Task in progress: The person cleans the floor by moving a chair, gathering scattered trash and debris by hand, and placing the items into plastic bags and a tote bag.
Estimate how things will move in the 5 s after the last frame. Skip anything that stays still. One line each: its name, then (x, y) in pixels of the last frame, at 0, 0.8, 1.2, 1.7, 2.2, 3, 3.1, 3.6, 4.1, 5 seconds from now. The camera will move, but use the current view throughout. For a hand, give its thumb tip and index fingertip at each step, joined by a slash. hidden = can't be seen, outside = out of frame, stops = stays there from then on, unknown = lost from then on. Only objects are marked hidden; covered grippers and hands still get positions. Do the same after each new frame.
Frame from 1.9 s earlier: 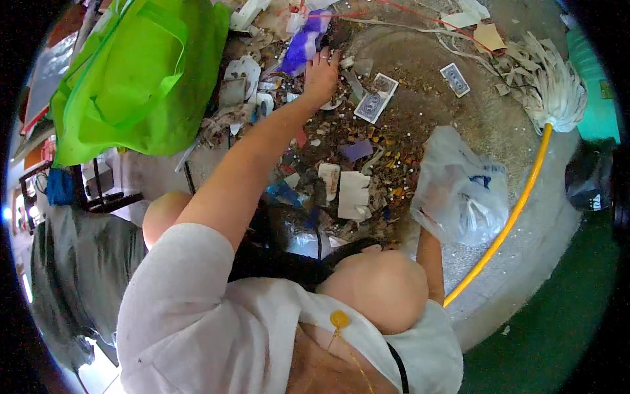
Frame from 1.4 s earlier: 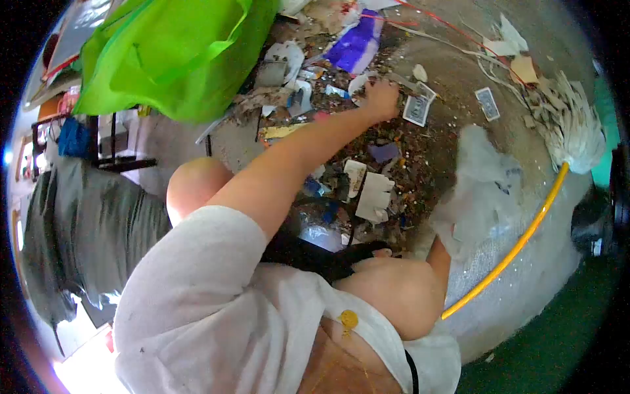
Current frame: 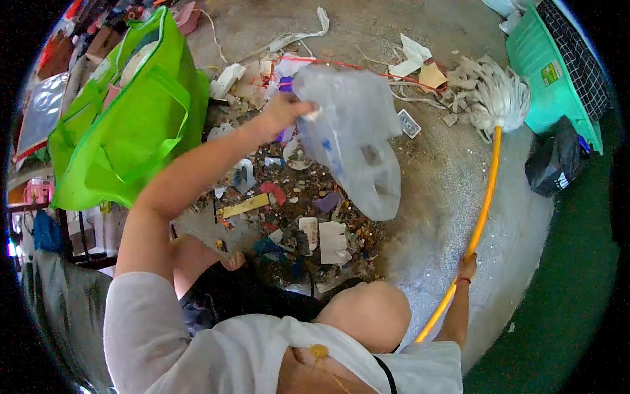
mop with yellow handle: (496, 138) (414, 197) hidden hidden hidden hidden hidden hidden hidden hidden
right hand: (462, 252)/(471, 248) outside/(445, 387) unknown

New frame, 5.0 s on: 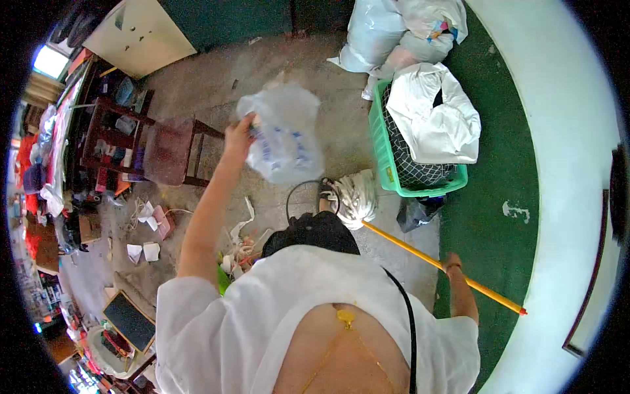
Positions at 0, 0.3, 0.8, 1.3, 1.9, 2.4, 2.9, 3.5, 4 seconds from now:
translucent plastic bag with blue print: (282, 133) (348, 94) (356, 43) (295, 19) outside (309, 6) (248, 65) (219, 135) (186, 171)
mop with yellow handle: (384, 233) (385, 215) stops
left hand: (251, 117)/(252, 120) (337, 74)/(331, 83) (347, 28)/(344, 33) (279, 6)/(280, 7) outside outside/(294, 3) (249, 78)/(247, 76) (196, 144)/(195, 139) (175, 161)/(177, 192)
right hand: (443, 261)/(447, 256) (375, 117)/(378, 106) (352, 32)/(356, 28) (368, 35)/(366, 39) outside (310, 9)/(305, 10) (284, 38)/(282, 50) unknown

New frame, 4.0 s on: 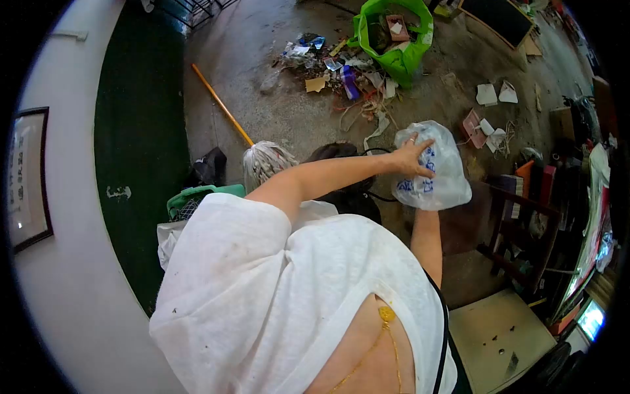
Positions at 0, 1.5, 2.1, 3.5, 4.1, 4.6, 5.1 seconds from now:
translucent plastic bag with blue print: (433, 165) (386, 16) stops
dark wooden chair: (487, 222) (479, 203) (473, 219) (444, 248) (432, 259) (432, 259) hidden
left hand: (432, 180)/(431, 141) (390, 3)/(381, 6) (345, 17)/(342, 20) (486, 70)/(481, 70) (500, 84)/(495, 83) (486, 117)/(487, 112) (484, 121)/(485, 119)

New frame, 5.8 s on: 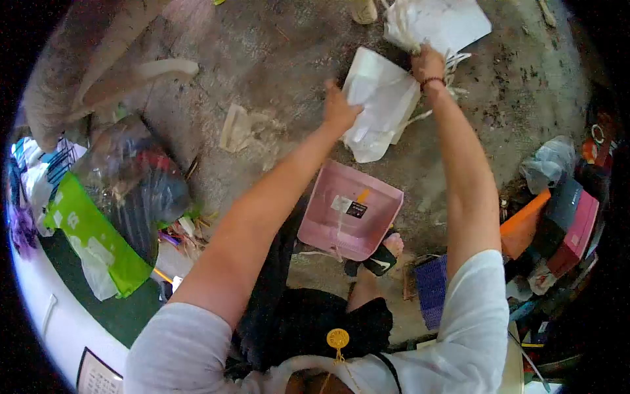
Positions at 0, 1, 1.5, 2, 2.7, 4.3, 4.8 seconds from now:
pink plastic dustpan: (350, 211) (350, 211) (349, 194) (348, 197) (214, 332) (32, 209) hidden
bunch of white papers and straps: (399, 69) (333, 108) (271, 143) (192, 209) (95, 256) (99, 213) (99, 213)
long white string: (338, 241) (338, 241) (338, 241) (338, 241) (338, 241) (127, 266) hidden
left hand: (363, 104)/(339, 81) (313, 143)/(320, 144) (240, 168)/(248, 165) (176, 235)/(184, 228) (106, 278)/(108, 272) (51, 279)/(53, 273) unknown
right hand: (412, 56)/(414, 49) (295, 170)/(300, 148) (392, 190)/(405, 190) (384, 230)/(393, 231) (397, 317)/(427, 312) (33, 148)/(33, 132) unknown

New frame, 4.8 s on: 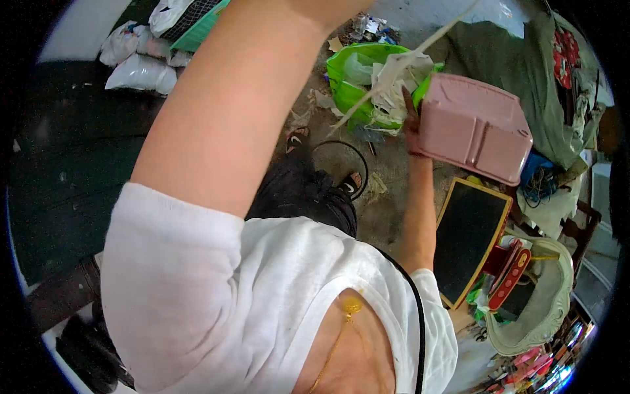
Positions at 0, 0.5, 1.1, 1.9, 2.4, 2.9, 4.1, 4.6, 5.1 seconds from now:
bright green tote bag: (379, 87) (379, 87) (379, 87) (379, 87) (379, 87) (374, 82) (478, 80) (479, 95) (459, 104)
pink plastic dustpan: hidden hidden (324, 56) (365, 67) (381, 27) stops
bunch of white papers and straps: (399, 84) (399, 84) (399, 84) (399, 84) (399, 84) (399, 84) (399, 84) (471, 98) (456, 100)
yellow-green scrap: hidden hidden (472, 177) (472, 177) (472, 177) (472, 177) (472, 177) (472, 177) (477, 160)

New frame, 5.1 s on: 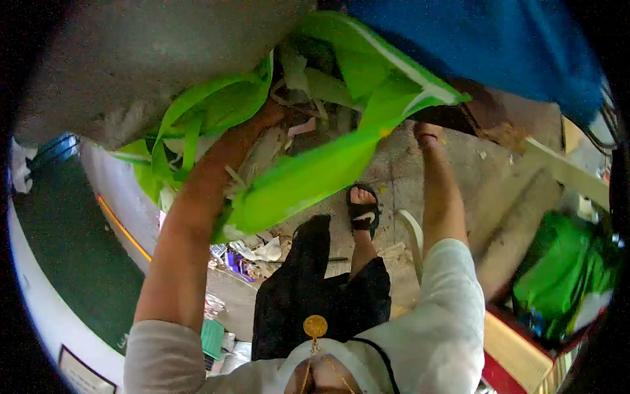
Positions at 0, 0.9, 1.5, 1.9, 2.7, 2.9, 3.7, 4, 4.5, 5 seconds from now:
bright green tote bag: (290, 133) (252, 146) (259, 158) (265, 176) (292, 145) stops
yellow-green scrap: (431, 150) (296, 375) (174, 351) (226, 293) hidden hidden hidden hidden hidden hidden
left hand: (301, 111)/(297, 78) (267, 231)/(276, 212) (297, 294)/(300, 280) (316, 338)/(314, 327) (377, 376)/(379, 369) (373, 381)/(375, 375) (325, 384)/(318, 377) (272, 370)/(271, 364) (214, 383)/(216, 381) (160, 365)/(161, 364)
right hand: (420, 117)/(425, 115) (373, 291)/(393, 286) (270, 257)/(246, 238) (297, 211)/(275, 193) (402, 312)/(409, 306) (404, 338)/(405, 331) outside outside outside (209, 393)/(209, 393)

